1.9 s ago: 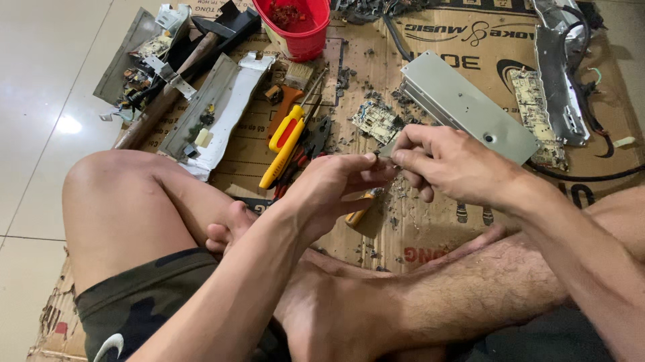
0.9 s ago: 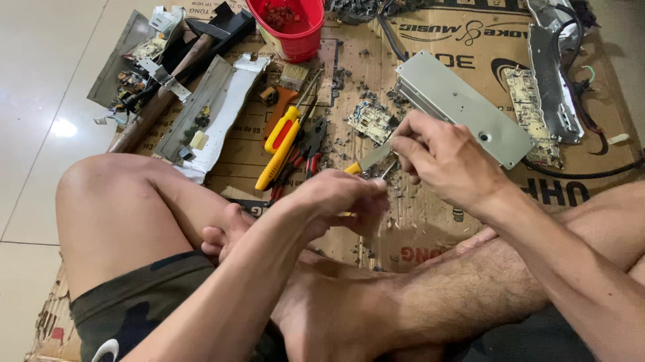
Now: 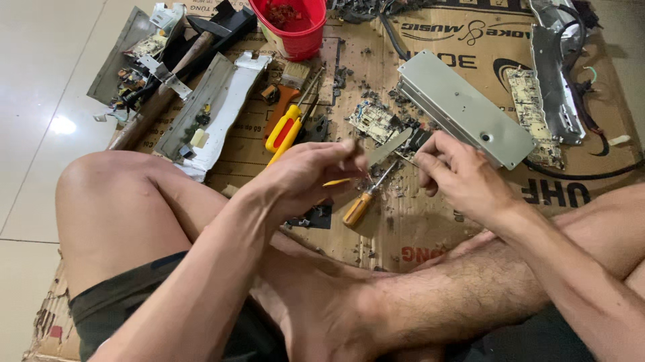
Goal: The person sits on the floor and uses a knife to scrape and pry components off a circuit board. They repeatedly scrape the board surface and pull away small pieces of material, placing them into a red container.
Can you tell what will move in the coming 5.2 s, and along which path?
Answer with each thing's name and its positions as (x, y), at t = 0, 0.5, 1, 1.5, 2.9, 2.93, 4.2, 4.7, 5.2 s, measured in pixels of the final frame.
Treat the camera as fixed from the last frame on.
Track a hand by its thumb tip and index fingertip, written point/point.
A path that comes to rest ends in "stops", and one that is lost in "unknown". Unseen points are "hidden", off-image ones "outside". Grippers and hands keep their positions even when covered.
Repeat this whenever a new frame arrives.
small copper-wound ring coil: (357, 145) (357, 158) (377, 171) (381, 167) (383, 164) (380, 164) (393, 168) (389, 175) (401, 173)
thin copper wire strand: hidden hidden hidden (411, 196) hidden hidden hidden hidden (395, 211)
left hand: (354, 144)/(364, 152) (349, 155)/(356, 166) (374, 169)/(374, 181) (374, 171)/(376, 177) (378, 171)/(378, 177) (377, 170)/(378, 176) (388, 169)/(384, 183) (384, 172)/(380, 189) (388, 172)/(390, 183)
right hand: (420, 159)/(418, 167) (437, 126)/(430, 132) (425, 153)/(405, 128) (397, 168)/(392, 180) (409, 147)/(403, 152) (410, 147)/(405, 153) (400, 169)/(395, 176) (394, 180)/(392, 180) (409, 175)/(400, 171)

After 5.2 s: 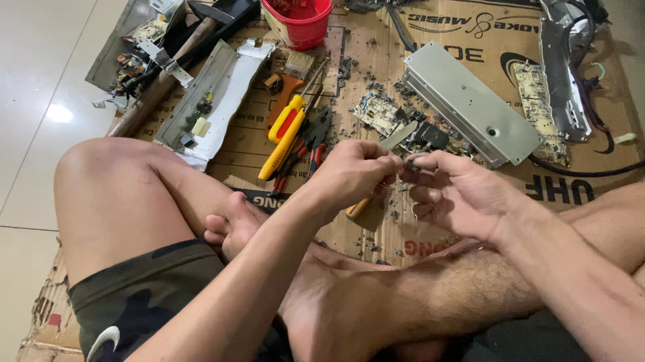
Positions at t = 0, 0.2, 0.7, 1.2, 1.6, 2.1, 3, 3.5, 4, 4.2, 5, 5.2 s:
small copper-wound ring coil: (409, 164) (402, 166) (402, 175) (398, 175) (396, 181) (409, 163) (405, 158) (405, 163) hidden hidden hidden hidden
thin copper wire strand: (401, 203) (405, 209) (418, 208) (430, 208) (434, 208) (453, 185) (480, 219) (474, 199) (489, 213) (479, 209) (481, 170) (467, 184)
left hand: (396, 162)/(397, 174) (393, 165)/(396, 180) (389, 170)/(399, 164) (388, 172)/(395, 166) (391, 175)/(391, 170) (397, 154)/(405, 162) (401, 162)/(401, 162) (389, 165)/(379, 174) (399, 166)/(385, 170) (397, 166)/(381, 165) (400, 161)/(383, 164) (393, 162)/(379, 167)
right hand: (417, 166)/(408, 162) (412, 165)/(398, 169) (407, 180)/(399, 180) (409, 180)/(396, 187) (408, 178)/(398, 187) (416, 162)/(425, 170) (417, 171)/(428, 178) (417, 160)/(422, 174) (427, 142)/(429, 165) (425, 143)/(434, 168) (433, 157)/(410, 193) (442, 159)/(431, 187)

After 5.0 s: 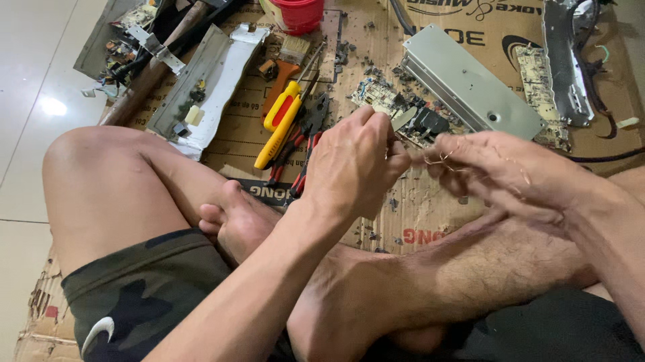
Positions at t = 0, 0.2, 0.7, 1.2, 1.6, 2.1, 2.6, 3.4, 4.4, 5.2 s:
small copper-wound ring coil: hidden hidden hidden (416, 161) (405, 149) (400, 150) (410, 153) (411, 144) (400, 133) (396, 130)
thin copper wire strand: (484, 153) (469, 167) hidden hidden hidden hidden hidden hidden hidden hidden
left hand: (399, 145)/(382, 148) (392, 146)/(378, 152) (391, 132)/(391, 145) (409, 158)/(414, 172) (396, 151)/(401, 166) (396, 150)/(393, 156) (401, 155)/(402, 165) (401, 141)/(417, 155) (396, 132)/(404, 144) (393, 129)/(392, 139)
right hand: (434, 140)/(410, 178) (444, 141)/(432, 171) (421, 168)/(409, 183) (434, 133)/(429, 147) (412, 150)/(418, 177) (412, 141)/(413, 168) (426, 147)/(421, 166) (426, 145)/(420, 150) (427, 136)/(443, 106) (439, 147)/(424, 173)

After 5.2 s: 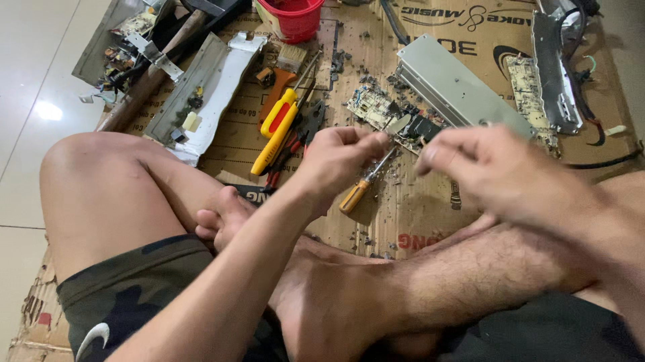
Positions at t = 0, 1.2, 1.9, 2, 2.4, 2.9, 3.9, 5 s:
small copper-wound ring coil: (390, 140) (413, 98) hidden hidden hidden (409, 94) (401, 130) (410, 101)
left hand: (387, 139)/(386, 148) (407, 94)/(412, 108) (434, 157)/(426, 166) (449, 158)/(440, 166) (442, 128)/(433, 143) (405, 89)/(409, 106) (399, 128)/(393, 147) (408, 93)/(411, 111)
right hand: (431, 156)/(417, 181) (413, 133)/(419, 113) (445, 92)/(442, 122) (413, 83)/(412, 110) (390, 116)/(388, 128) (400, 165)/(403, 130) (452, 134)/(442, 157) (420, 146)/(421, 113)

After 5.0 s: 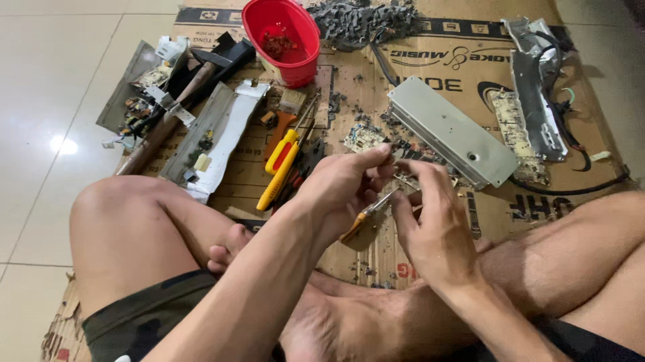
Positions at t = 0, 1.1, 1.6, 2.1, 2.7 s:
small copper-wound ring coil: (392, 154) (385, 156) (408, 161) (392, 188) hidden
left hand: (390, 148)/(394, 161) (384, 155)/(383, 173) (408, 161)/(407, 182) (388, 187)/(384, 199) (389, 152)/(380, 161)
right hand: (402, 193)/(402, 164) (421, 226)/(409, 229) (415, 190)/(400, 214) (435, 152)/(439, 184) (388, 216)/(393, 225)

